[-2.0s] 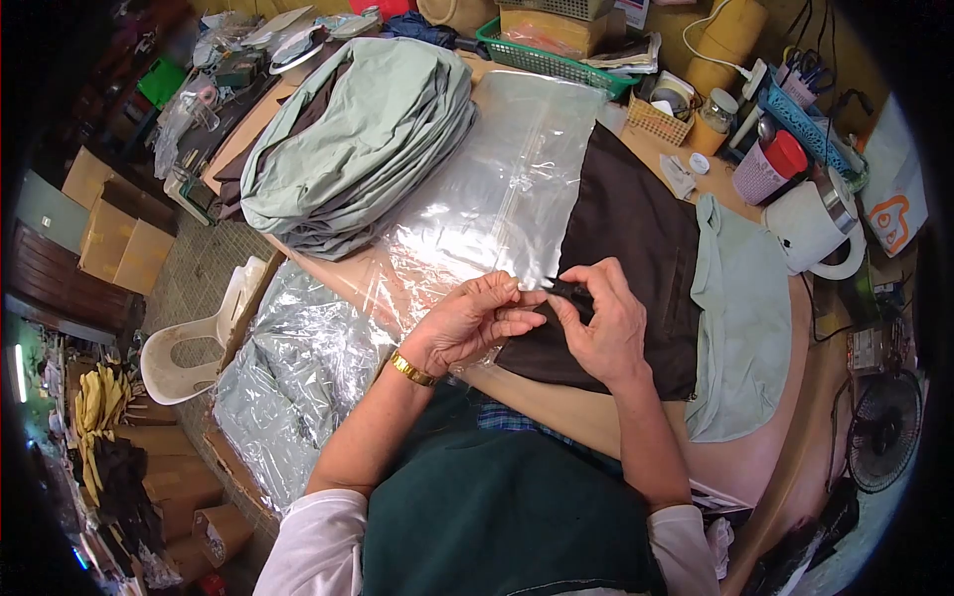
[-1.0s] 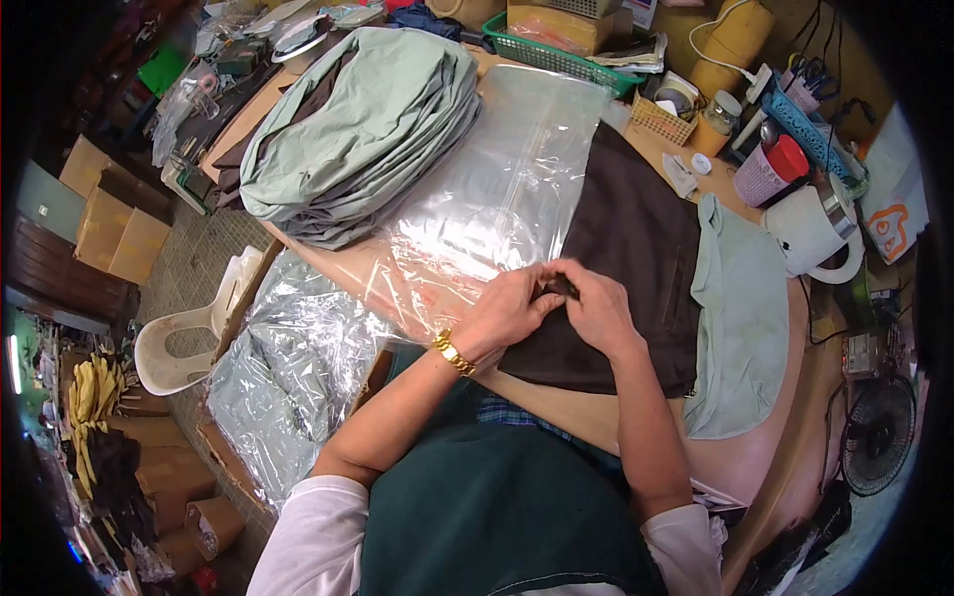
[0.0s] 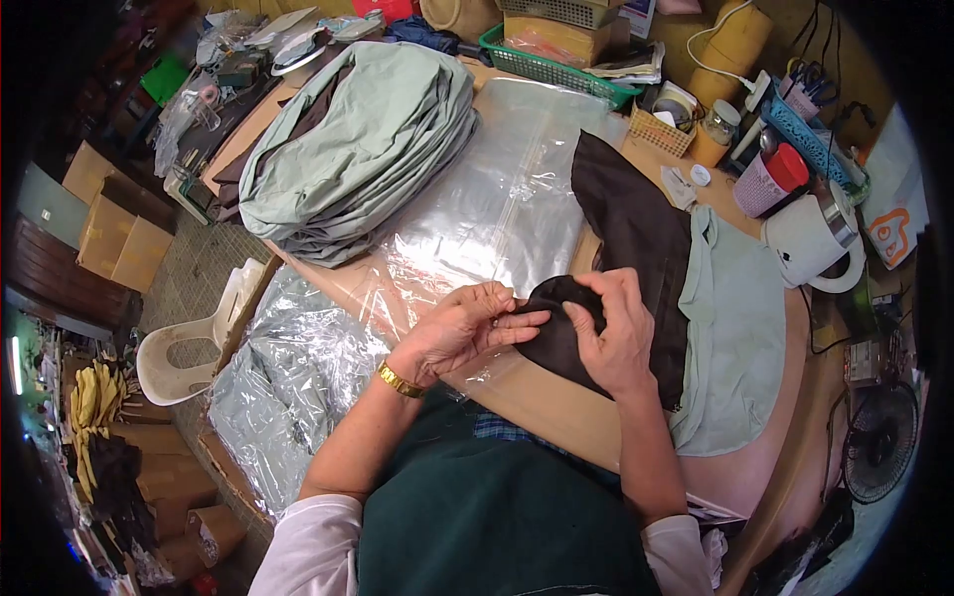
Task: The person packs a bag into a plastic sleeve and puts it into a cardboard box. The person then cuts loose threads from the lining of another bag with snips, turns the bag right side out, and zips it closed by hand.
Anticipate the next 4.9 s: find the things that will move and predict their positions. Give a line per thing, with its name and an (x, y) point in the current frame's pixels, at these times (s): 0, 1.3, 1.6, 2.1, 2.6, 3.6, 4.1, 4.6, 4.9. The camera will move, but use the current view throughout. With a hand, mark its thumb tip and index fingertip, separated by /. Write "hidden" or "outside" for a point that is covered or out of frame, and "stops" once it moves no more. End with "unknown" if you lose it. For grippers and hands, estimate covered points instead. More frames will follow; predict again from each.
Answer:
black thread snips: (587, 298) (586, 288) (609, 289) (636, 298) (632, 293) (650, 295) (635, 307) (626, 301) (637, 299)
left hand: (505, 293)/(511, 306) (558, 341)/(533, 307) (491, 320)/(477, 329) (542, 331)/(517, 332) (490, 305)/(476, 314) (577, 315)/(560, 310) (480, 291)/(467, 295) (520, 307)/(522, 316) (447, 297)/(443, 313)
right hand: (569, 304)/(585, 282) (577, 284)/(591, 275) (599, 284)/(609, 278) (615, 283)/(625, 281) (615, 287)/(634, 288) (628, 283)/(641, 275) (606, 291)/(621, 296) (606, 292)/(625, 287) (617, 285)/(634, 283)

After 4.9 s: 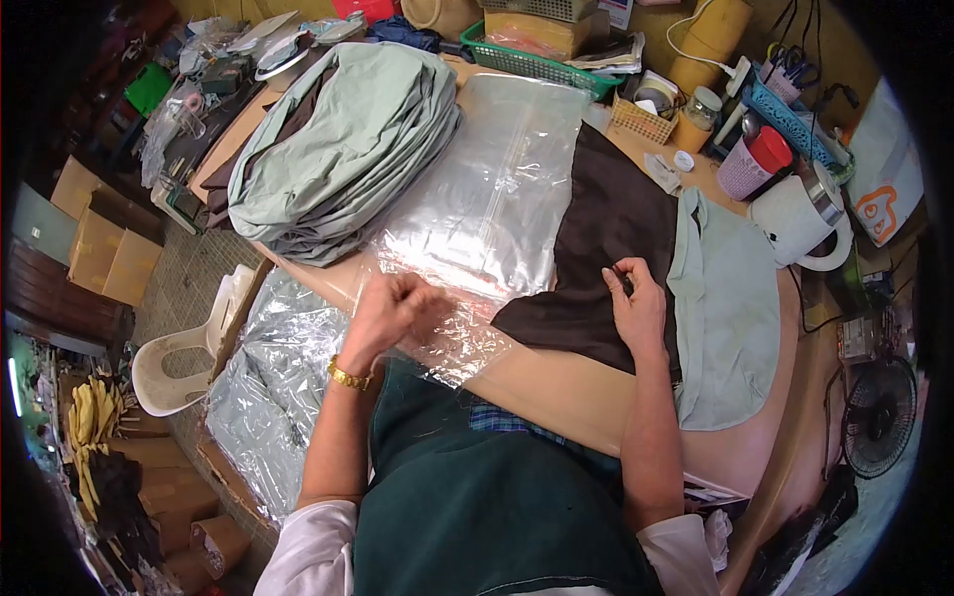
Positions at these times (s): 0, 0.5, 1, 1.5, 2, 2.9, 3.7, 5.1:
pale green bag with brown lining: (668, 283) (657, 281) (656, 280) (664, 283) (664, 284) (645, 284) (683, 293) (697, 296)
black thread snips: (626, 283) (561, 359) (593, 345) (616, 333) (565, 319) (628, 251) hidden hidden
left hand: (439, 289)/(435, 305) (495, 305)/(488, 293) (537, 334)/(537, 286) (507, 290)/(517, 303) (524, 290)/(531, 306) (399, 304)/(402, 306) (379, 289)/(370, 277) (556, 455)/(585, 418)
right hand: (606, 270)/(622, 268) (547, 359)/(554, 348) (560, 343)/(578, 347) (576, 334)/(596, 322) (569, 335)/(582, 315) (609, 251)/(623, 249) (661, 222)/(643, 213) (686, 239)/(677, 220)

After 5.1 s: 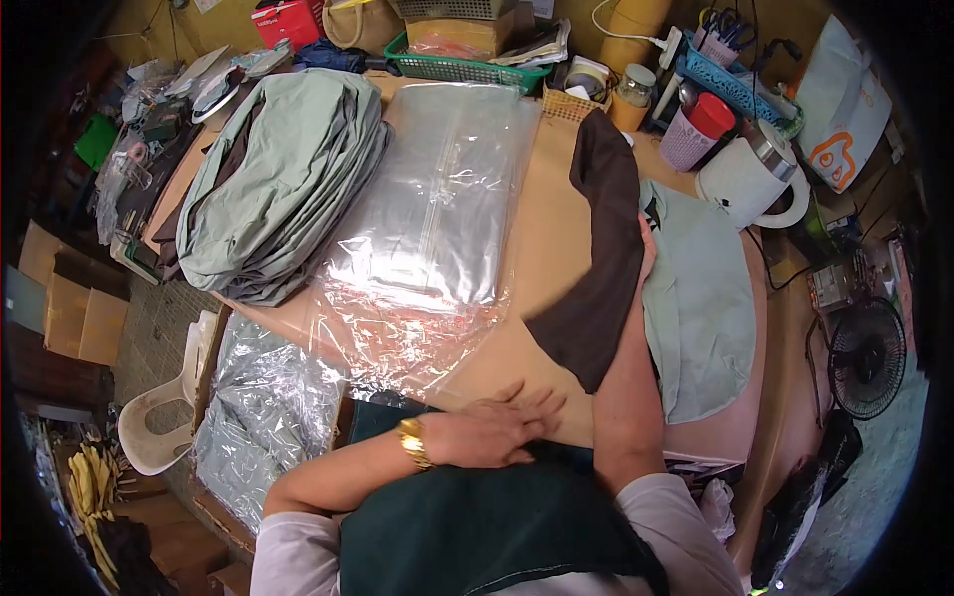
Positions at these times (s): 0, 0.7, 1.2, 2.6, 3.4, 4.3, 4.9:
pale green bag with brown lining: (653, 276) (610, 276) (603, 281) outside (469, 194) (443, 217) (442, 239)
right hand: (633, 220)/(620, 203) (565, 141)/(572, 137) (531, 141)/(544, 137) unknown

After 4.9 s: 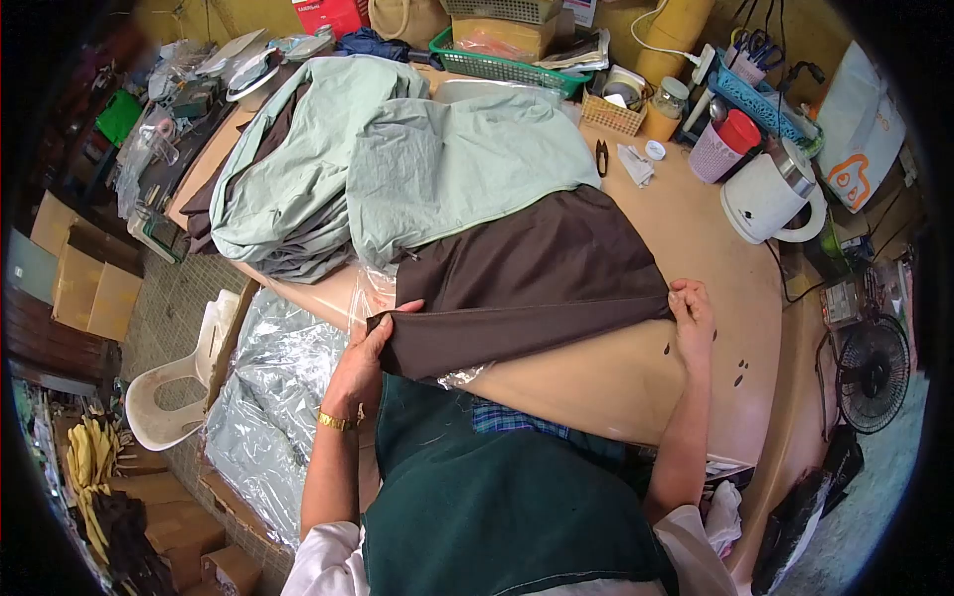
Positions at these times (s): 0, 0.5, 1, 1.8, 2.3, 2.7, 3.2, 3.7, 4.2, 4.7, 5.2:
pale green bag with brown lining: (492, 226) (506, 260) (522, 263) (530, 263) (540, 268) (535, 266) (528, 267) (529, 267) (549, 266) (553, 253) (553, 251)
black thread snips: (602, 156) (602, 156) (602, 156) (602, 156) (603, 152) (615, 160) (550, 287) (535, 288) (606, 252) (611, 253) (580, 274)
left hand: (391, 312)/(416, 306) (554, 424)/(571, 385) (502, 300)/(504, 275) (510, 286)/(497, 290) (508, 285)/(509, 293) (506, 284)/(509, 291) (507, 285)/(509, 293) (508, 291)/(506, 297) (539, 256)/(535, 258) (555, 270)/(549, 270) (555, 265)/(549, 264)
right hand: (672, 295)/(675, 306) (606, 379)/(592, 357) (580, 262)/(581, 242) (573, 238)/(588, 210) (612, 146)/(621, 146) (611, 157)/(620, 152) (550, 295)/(548, 266) (554, 296)/(550, 281) (593, 258)/(607, 235) (596, 259)/(610, 238) (578, 283)/(587, 265)

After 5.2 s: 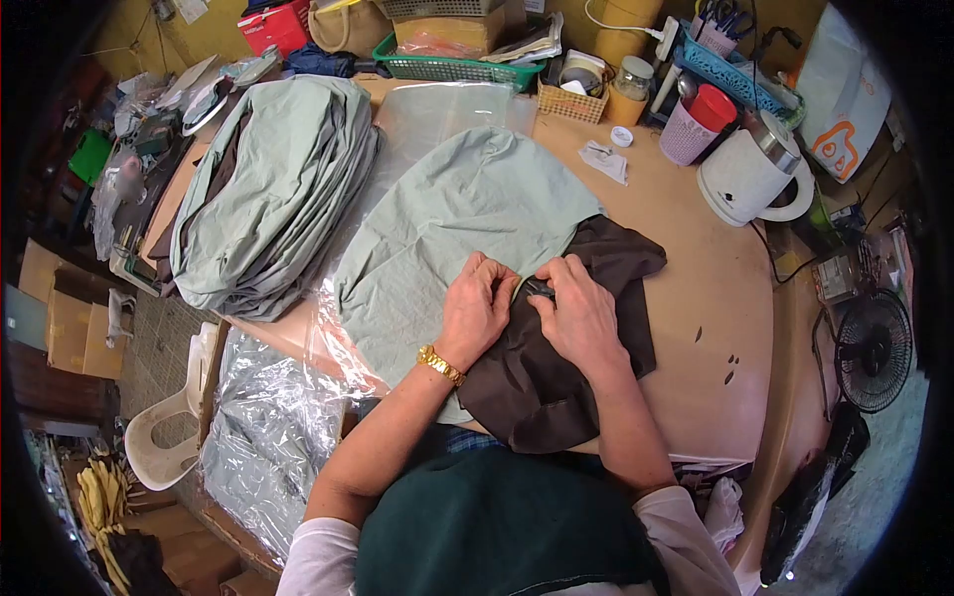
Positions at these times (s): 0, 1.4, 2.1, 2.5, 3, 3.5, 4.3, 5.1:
pale green bag with brown lining: (510, 265) (513, 263) (503, 287) (503, 287) (523, 266) (455, 309) (458, 332) (375, 283)
black thread snips: (540, 289) (532, 287) (674, 241) (662, 274) stops
left hand: (512, 281)/(506, 280) (512, 283)/(508, 279) (358, 286)/(322, 258) (490, 325)/(478, 291) (439, 211)/(433, 223) (394, 310)/(398, 262) (352, 304)/(354, 266) (550, 460)/(551, 439)
right hand: (538, 299)/(546, 278) (530, 292)/(542, 283) (663, 249)/(678, 235) (627, 375)/(646, 323) (665, 256)/(668, 233) (489, 414)/(495, 384) (505, 441)/(496, 444) (581, 396)/(577, 316)

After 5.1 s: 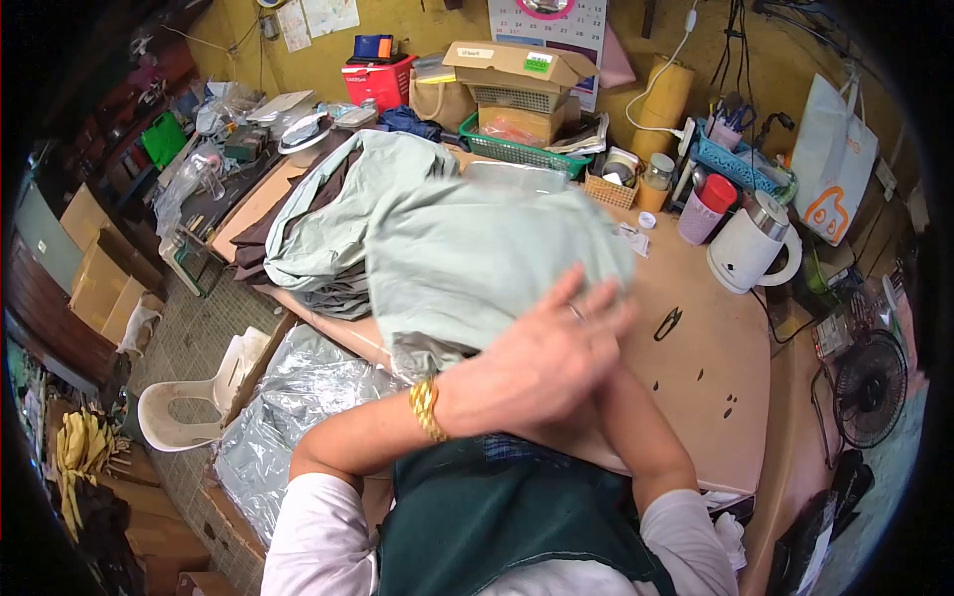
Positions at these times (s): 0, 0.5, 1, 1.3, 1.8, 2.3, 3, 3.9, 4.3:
pale green bag with brown lining: (492, 265) (543, 184) (542, 332) (539, 324) (538, 369) (513, 396) (525, 251) (548, 315) (552, 321)
left hand: (589, 382)/(589, 368) (515, 290)/(509, 260) (515, 348)/(497, 317) (502, 382)/(520, 337) (509, 369)/(509, 339) (498, 387)/(482, 347) (454, 335)/(427, 294) (527, 377)/(537, 347) (548, 371)/(546, 358)
right hand: (609, 321)/(606, 277) (581, 237)/(585, 221) (598, 333)/(596, 329) (576, 316)/(571, 297) (593, 372)/(599, 351) (589, 361)/(589, 346) (608, 323)/(616, 266) (521, 421)/(544, 369) (517, 427)/(541, 375)

